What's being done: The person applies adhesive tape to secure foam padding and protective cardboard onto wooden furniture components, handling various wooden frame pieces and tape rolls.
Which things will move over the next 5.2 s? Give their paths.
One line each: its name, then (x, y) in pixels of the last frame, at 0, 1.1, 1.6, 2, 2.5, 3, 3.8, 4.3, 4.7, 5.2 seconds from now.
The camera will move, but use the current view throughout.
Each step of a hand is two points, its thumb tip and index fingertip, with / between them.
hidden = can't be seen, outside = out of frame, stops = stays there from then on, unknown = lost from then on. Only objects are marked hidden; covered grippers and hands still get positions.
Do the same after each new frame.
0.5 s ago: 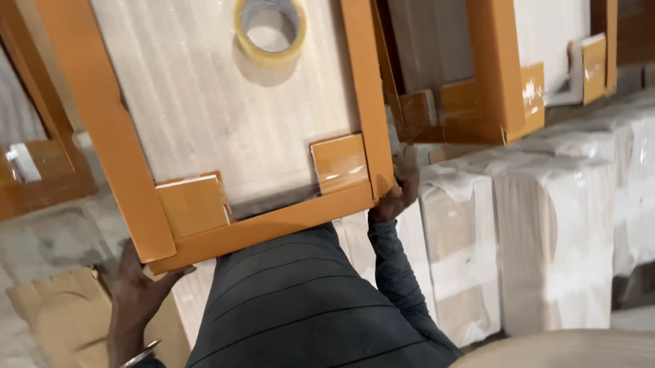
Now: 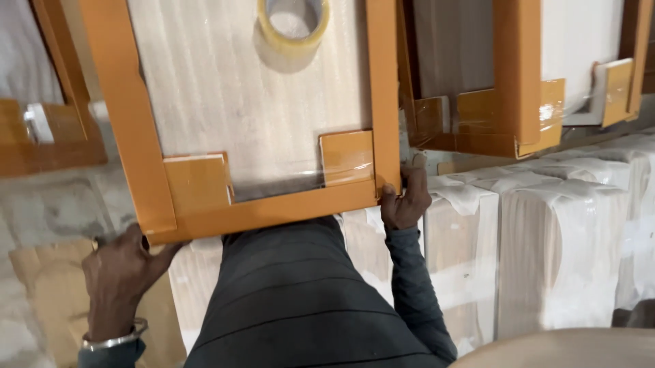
roll of clear yellowish tape: (293, 20) (293, 20) (261, 7) (249, 67) (254, 95) (287, 111) (250, 130) (238, 136) (231, 137) (213, 141)
left hand: (189, 242)/(148, 238) (128, 250)/(93, 242) (101, 242)/(28, 254) (102, 205)/(53, 169) (104, 162)/(98, 168) (88, 159)/(106, 163) (112, 159)/(137, 146) (123, 153)/(146, 148) (141, 152)/(153, 146) (136, 161)/(156, 152)
right hand: (389, 183)/(402, 170) (357, 202)/(362, 184) (213, 71)/(201, 47) (209, 153)/(179, 127) (204, 182)/(183, 157) (185, 166)/(193, 147) (168, 163)/(178, 155) (155, 169)/(176, 168) (145, 174)/(165, 171) (109, 186)/(135, 180)

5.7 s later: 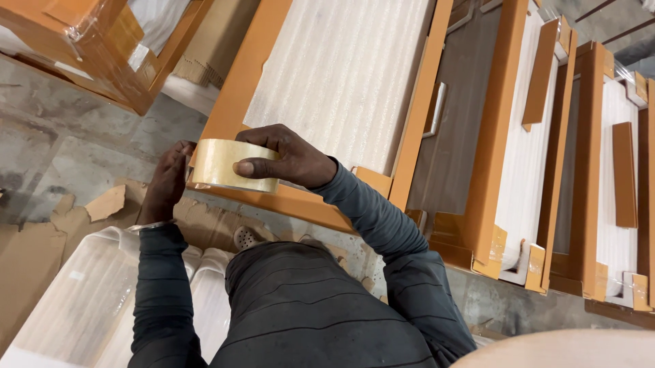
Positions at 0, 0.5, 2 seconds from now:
roll of clear yellowish tape: (235, 166) (242, 162) (204, 145)
left hand: (188, 147)/(200, 155) (156, 140)/(162, 141) (171, 164)/(178, 145)
right hand: (240, 168)/(235, 170) (248, 164)/(245, 167) (199, 142)/(190, 140)

